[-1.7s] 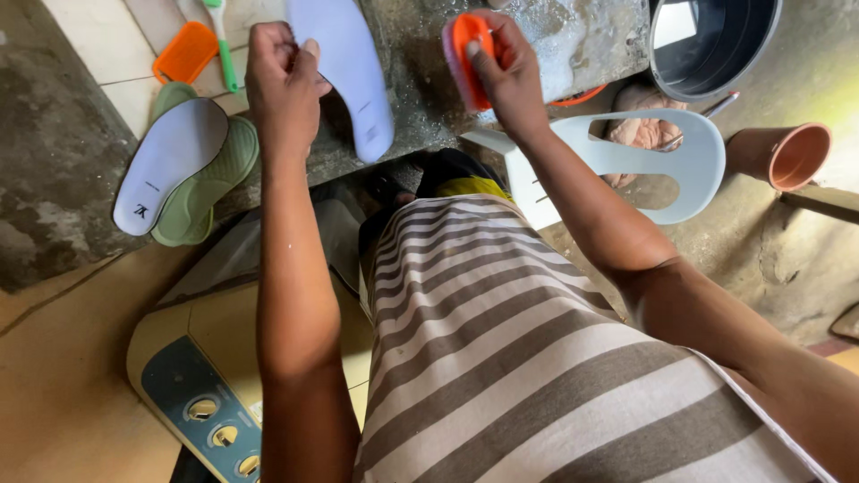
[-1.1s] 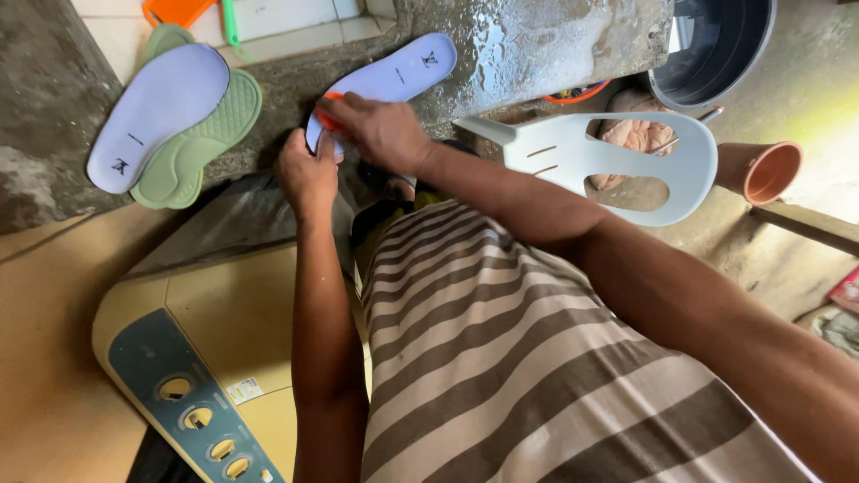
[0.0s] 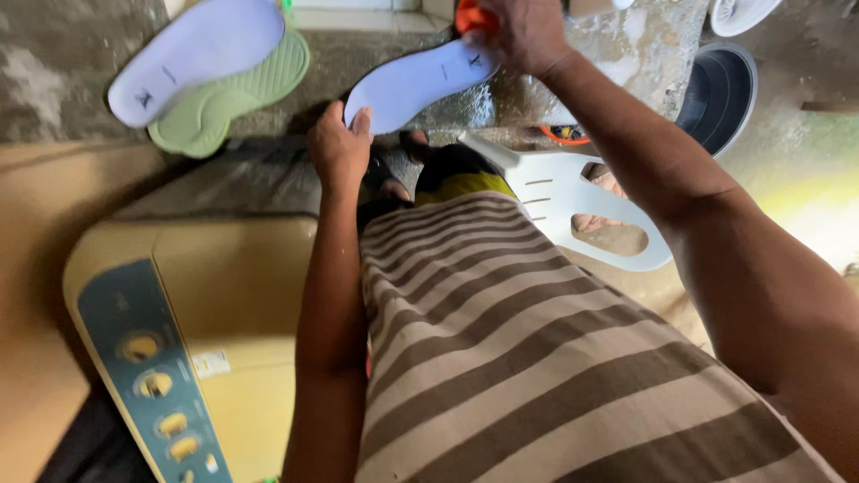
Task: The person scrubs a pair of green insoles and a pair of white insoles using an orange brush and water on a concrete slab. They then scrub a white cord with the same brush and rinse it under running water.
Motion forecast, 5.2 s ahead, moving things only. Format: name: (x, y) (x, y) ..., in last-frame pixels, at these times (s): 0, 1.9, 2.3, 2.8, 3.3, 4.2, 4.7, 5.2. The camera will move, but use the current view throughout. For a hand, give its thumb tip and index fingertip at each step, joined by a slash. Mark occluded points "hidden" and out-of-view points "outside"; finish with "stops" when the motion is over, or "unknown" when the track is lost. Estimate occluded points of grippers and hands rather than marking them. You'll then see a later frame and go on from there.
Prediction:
white insole: (419, 81) (420, 89) (417, 82) (391, 92) (406, 96) (402, 97) (387, 100) (398, 93)
orange oval scrub brush: (474, 17) hidden (510, 12) (420, 79) (448, 58) (440, 68) (381, 34) outside
left hand: (366, 114)/(351, 125) (363, 117)/(345, 124) (362, 113)/(344, 120) (375, 121)/(345, 125) (388, 121)/(356, 120) (395, 122)/(363, 118) (383, 123)/(350, 122) (391, 117)/(357, 114)

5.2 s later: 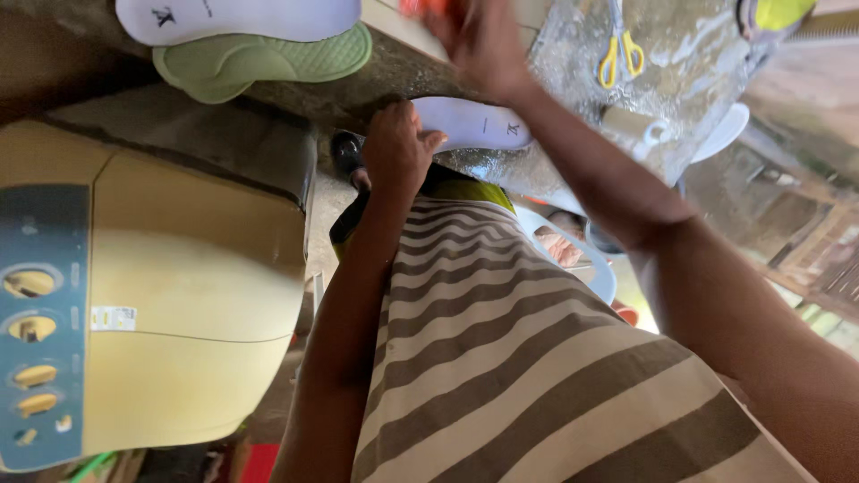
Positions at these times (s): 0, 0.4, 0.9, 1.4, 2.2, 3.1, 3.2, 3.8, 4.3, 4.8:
white insole: (463, 122) (453, 122) (473, 121) (486, 106) (479, 112) (472, 90) (459, 96) (439, 117) outside outside
orange oval scrub brush: (429, 7) (489, 102) (445, 113) (436, 107) (575, 103) (446, 101) (526, 57) (570, 62) (556, 66) (609, 91)
left hand: (446, 140)/(417, 125) (447, 140)/(421, 124) (433, 146)/(418, 122) (434, 137)/(417, 120) (482, 125)/(478, 86) (415, 122)/(401, 120) (413, 126)/(401, 123) (393, 133)/(392, 125) (142, 65)/(98, 59) (404, 178)/(392, 142)
right hand: (426, 21)/outside (478, 111)/(483, 88) (450, 131)/(462, 103) (458, 123)/(468, 106) (592, 83)/(582, 97) (450, 113)/(459, 85) (509, 80)/(523, 56) (576, 51)/(593, 34) (543, 74)/(570, 49) (517, 184)/(533, 159)

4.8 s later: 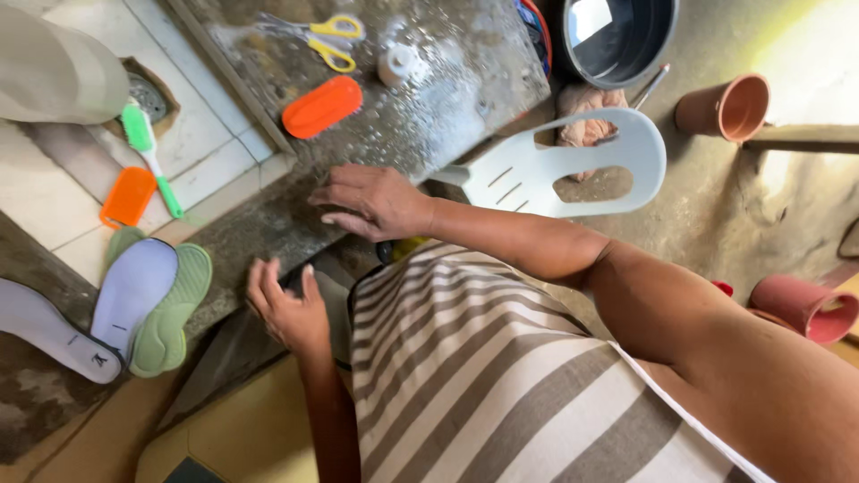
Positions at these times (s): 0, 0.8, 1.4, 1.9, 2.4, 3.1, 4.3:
left hand: (309, 267)/(276, 260) (344, 229)/(288, 203) (437, 274)/(404, 254) (493, 314)/(477, 308) (524, 313)/(509, 311) (602, 266)/(593, 268) (577, 185)/(565, 186)
right hand: (327, 215)/(315, 192) (569, 292)/(570, 292) (576, 290)/(570, 288) (627, 312)/(623, 312) (661, 300)/(657, 301) (716, 229)/(709, 229) (649, 117)/(647, 109)

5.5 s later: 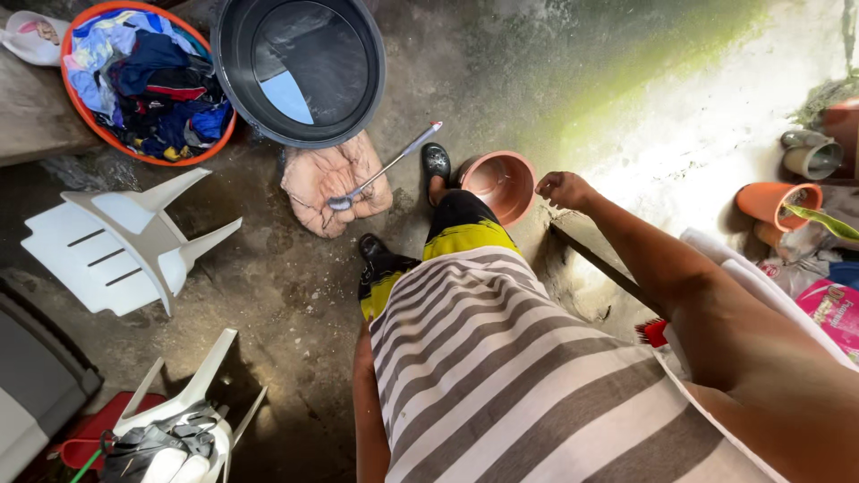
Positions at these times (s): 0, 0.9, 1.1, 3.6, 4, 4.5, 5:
left hand: (372, 311)/(375, 309) (395, 201)/(394, 206) (384, 160)/(384, 168) outside outside outside (471, 65)/(477, 68)
right hand: (541, 187)/(535, 184) (582, 103)/(580, 109) (574, 86)/(570, 91) outside outside outside outside

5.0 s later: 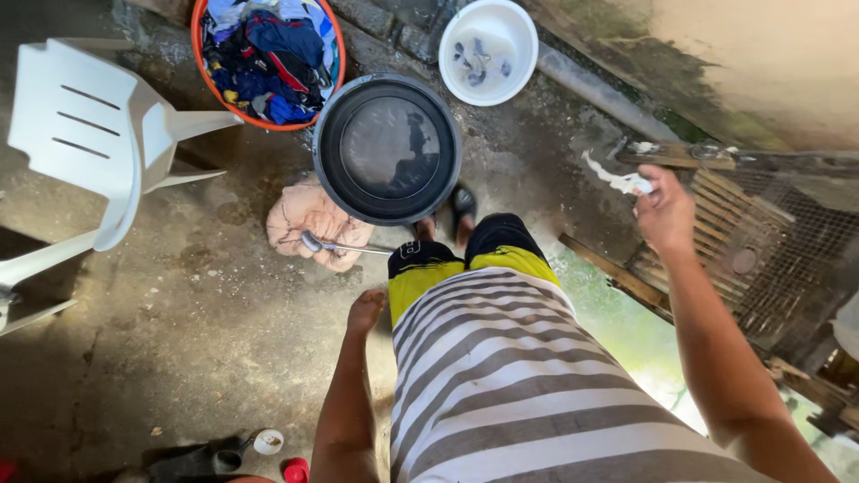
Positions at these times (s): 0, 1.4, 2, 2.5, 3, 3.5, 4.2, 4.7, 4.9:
white cord: (621, 180) (576, 263) (535, 150) outside outside outside outside outside outside
left hand: (387, 292)/(389, 296) (336, 384)/(341, 391) (245, 300)/(258, 297) (117, 143)/(130, 141) outside outside outside outside outside
right hand: (641, 197)/(643, 172) (604, 273)/(605, 271) (575, 142)/(574, 138) outside outside outside outside outside outside

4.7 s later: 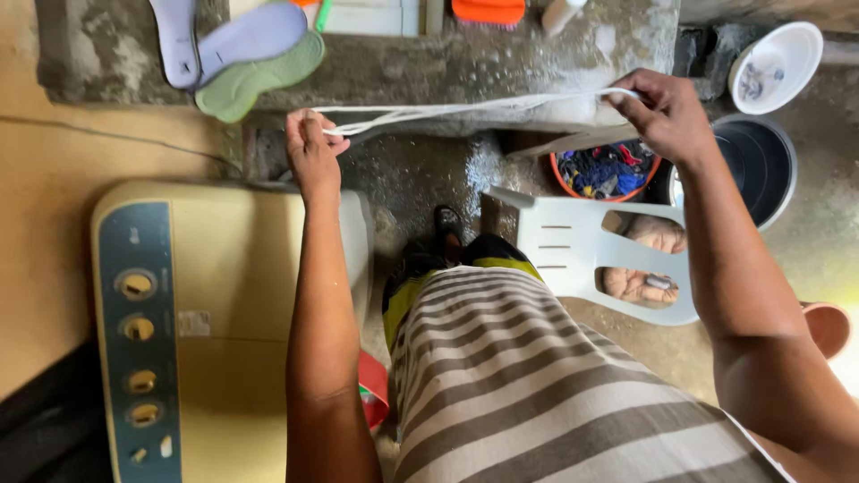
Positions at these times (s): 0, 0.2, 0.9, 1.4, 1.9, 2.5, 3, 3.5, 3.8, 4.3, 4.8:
white cord: (463, 107) (455, 70) (466, 49) (461, 58) (449, 34) (428, 36) (428, 41) (447, 55) (447, 54) (434, 44) (432, 36)
left hand: (311, 112)/(319, 114) (312, 70)/(317, 74) (324, 41)/(319, 60) (326, 38)/(334, 61) (324, 19)/(337, 36) (353, 57)/(373, 73) (357, 70)/(371, 83) (346, 71)/(360, 88) (332, 56)/(348, 79) (337, 53)/(355, 64) (340, 69)/(355, 71)
right hand: (610, 94)/(608, 97) (617, 58)/(622, 61) (642, 34)/(644, 41) (357, 90)/(364, 75) (362, 27)/(353, 41) (463, 12)/(450, 19) (467, 24)/(455, 30) (368, 76)/(369, 50) (370, 76)/(367, 72) (339, 85)/(332, 65) (327, 62)/(347, 17)

